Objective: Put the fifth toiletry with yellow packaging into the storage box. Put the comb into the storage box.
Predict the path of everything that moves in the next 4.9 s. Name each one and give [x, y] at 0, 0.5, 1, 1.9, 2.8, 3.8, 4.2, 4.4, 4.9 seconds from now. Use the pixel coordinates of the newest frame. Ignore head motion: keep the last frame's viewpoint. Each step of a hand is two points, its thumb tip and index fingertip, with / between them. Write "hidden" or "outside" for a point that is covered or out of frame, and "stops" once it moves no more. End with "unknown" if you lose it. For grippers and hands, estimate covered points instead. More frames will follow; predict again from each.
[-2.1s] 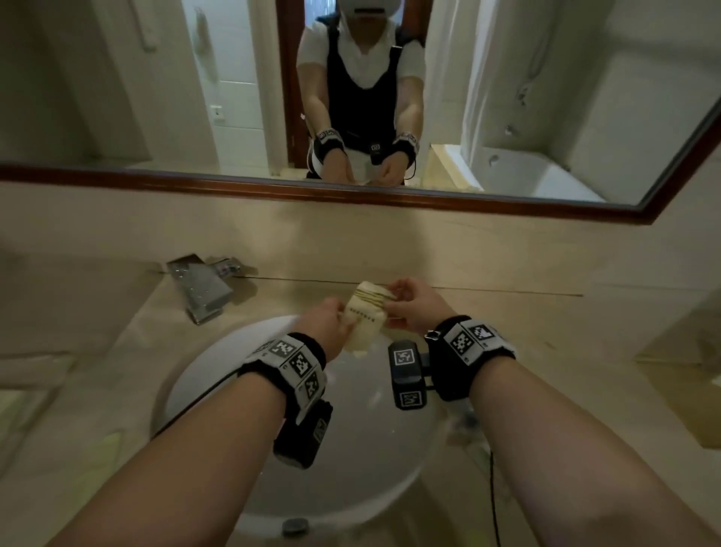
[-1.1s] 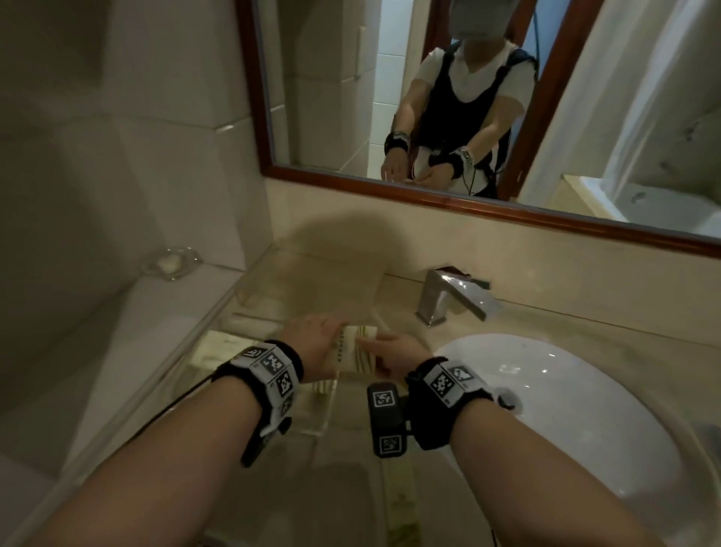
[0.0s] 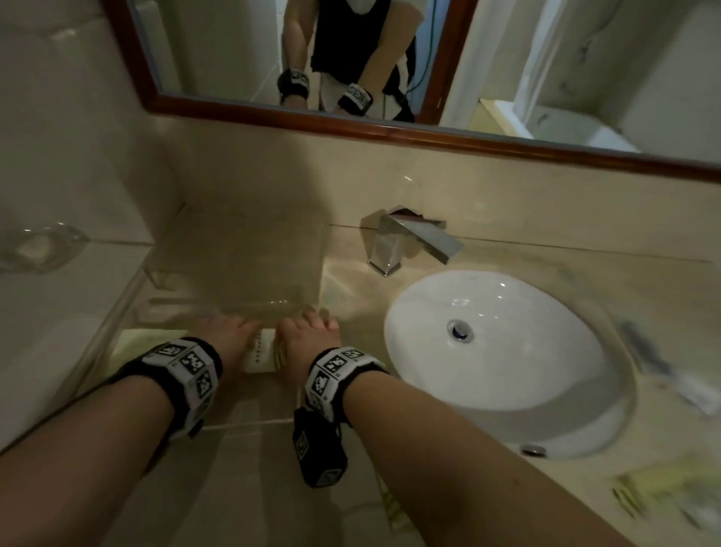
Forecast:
square pale yellow toiletry packet: [263, 351] [266, 347] [258, 345] [243, 340] stops
left hand: [252, 365]/[263, 317] [272, 363]/[274, 307] [339, 359]/[334, 299] [470, 421]/[441, 365] [611, 411]/[586, 356] [664, 437]/[637, 380] [665, 480]/[629, 434] [676, 475]/[644, 436] [693, 491]/[660, 452]
right hand: [280, 365]/[283, 333] [284, 378]/[282, 327] [352, 351]/[355, 308] [484, 408]/[474, 369] [613, 403]/[604, 374] [682, 426]/[669, 397] [695, 451]/[677, 428] outside/[712, 436] outside

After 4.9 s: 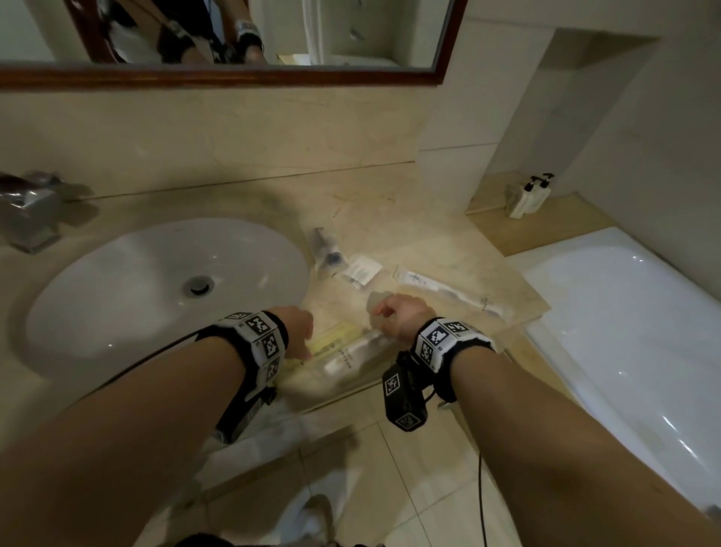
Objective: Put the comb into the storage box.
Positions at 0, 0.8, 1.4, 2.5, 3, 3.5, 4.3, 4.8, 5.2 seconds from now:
dark comb in translucent wrapper: [327, 250] [329, 253] [307, 244] outside outside outside outside outside outside
left hand: [314, 352]/[306, 330] [297, 306]/[291, 286] [272, 276]/[265, 260] outside outside outside outside outside outside
right hand: [378, 317]/[372, 315] [337, 268]/[348, 254] [311, 251]/[315, 232] outside outside outside outside outside [2, 272]/[18, 250]

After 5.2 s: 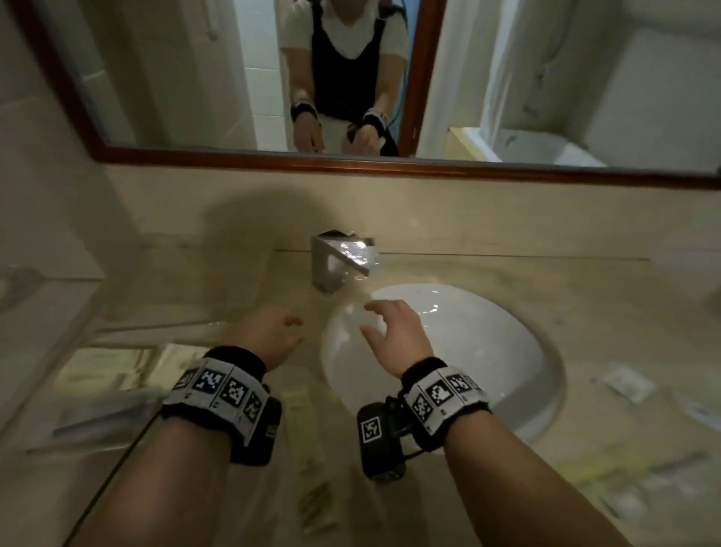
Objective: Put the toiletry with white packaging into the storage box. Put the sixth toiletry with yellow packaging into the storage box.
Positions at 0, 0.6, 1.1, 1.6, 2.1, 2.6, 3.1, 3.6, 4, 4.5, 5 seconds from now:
small white toiletry packet: [627, 382] [627, 382] [608, 382] [625, 343] [572, 337] [388, 345] [167, 390] [166, 407] [177, 404] stops
left hand: [303, 328]/[301, 315] [511, 339]/[499, 330] [552, 366]/[542, 357] [587, 351]/[560, 331] [539, 345]/[535, 345] [364, 349]/[363, 307] [145, 386]/[143, 367] [140, 390]/[150, 375] [154, 392]/[166, 370] [168, 400]/[175, 362] [266, 374]/[269, 363]
right hand: [363, 324]/[365, 304] [576, 354]/[575, 342] [618, 380]/[631, 359] [627, 333]/[622, 329] [578, 340]/[576, 332] [398, 346]/[397, 338] [192, 372]/[193, 365] [199, 386]/[200, 391] [202, 377]/[200, 365] [210, 382]/[204, 356] [312, 361]/[306, 347]

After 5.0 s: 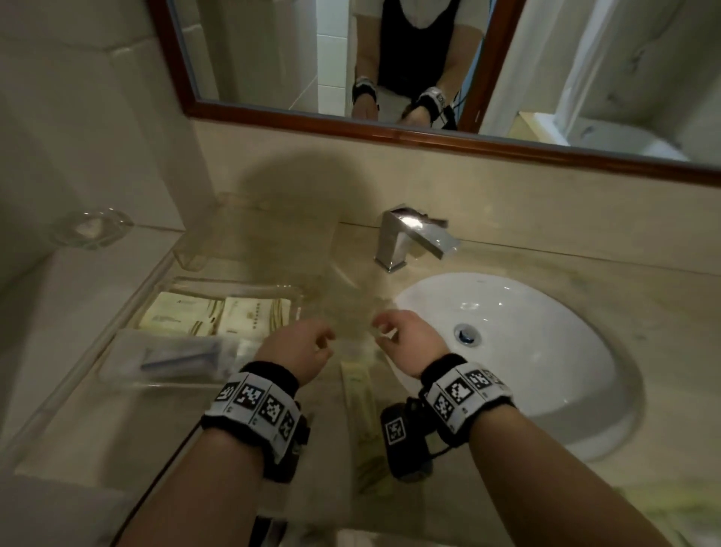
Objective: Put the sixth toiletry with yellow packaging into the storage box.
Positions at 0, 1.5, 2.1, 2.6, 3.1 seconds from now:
long yellow toiletry packet: [365, 426] [338, 402] [241, 280] [231, 288] [234, 290]
left hand: [333, 342]/[334, 332] [320, 421]/[316, 409] [194, 265]/[207, 266] [189, 273]/[202, 277] [197, 279]/[209, 277]
right hand: [378, 336]/[371, 322] [357, 375]/[345, 368] [280, 267]/[273, 269] [272, 279]/[260, 279] [272, 280]/[263, 275]

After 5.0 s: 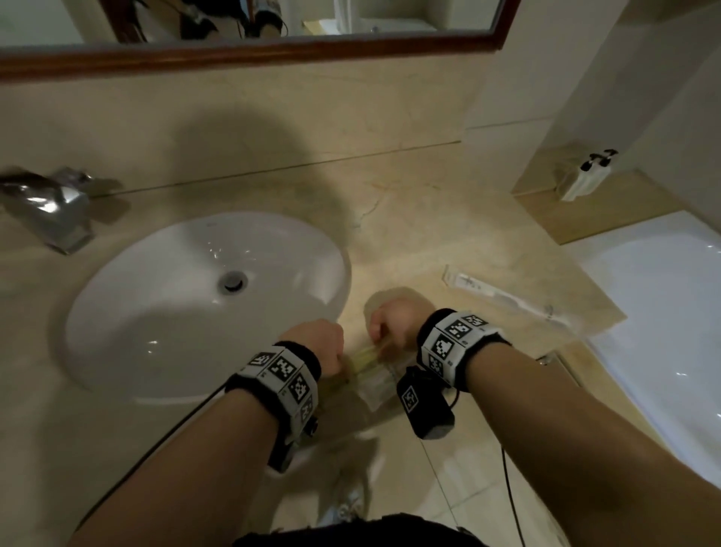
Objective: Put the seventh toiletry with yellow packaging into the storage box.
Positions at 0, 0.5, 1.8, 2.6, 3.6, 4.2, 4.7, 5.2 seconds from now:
long yellow toiletry packet: [359, 361] [345, 329] outside outside outside outside outside outside
left hand: [337, 359]/[332, 353] [320, 341]/[318, 333] outside outside outside outside outside [28, 264]/[42, 248]
right hand: [384, 350]/[375, 341] [369, 305]/[360, 307] outside outside outside outside outside [100, 231]/[99, 210]

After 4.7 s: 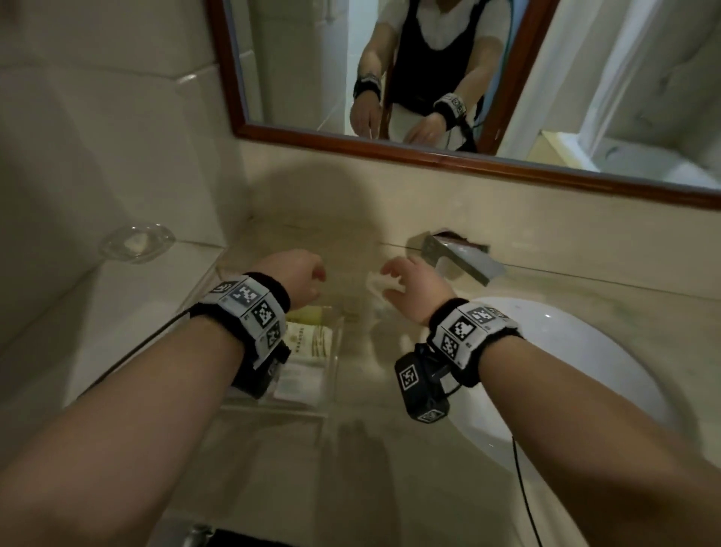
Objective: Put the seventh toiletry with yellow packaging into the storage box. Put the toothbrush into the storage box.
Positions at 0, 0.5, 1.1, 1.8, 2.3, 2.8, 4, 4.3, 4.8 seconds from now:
toothbrush in translucent white wrapper: hidden hidden outside outside outside outside [259, 391] [252, 394] [253, 394]
left hand: [320, 284]/[324, 272] [527, 330]/[522, 316] outside outside outside [705, 472]/[692, 459] [197, 379]/[214, 370] [191, 379]/[199, 383] [200, 381]/[207, 382]
right hand: [384, 288]/[380, 268] [584, 325]/[574, 303] outside outside outside outside [311, 385]/[305, 372] [303, 391]/[299, 383] [301, 384]/[298, 386]

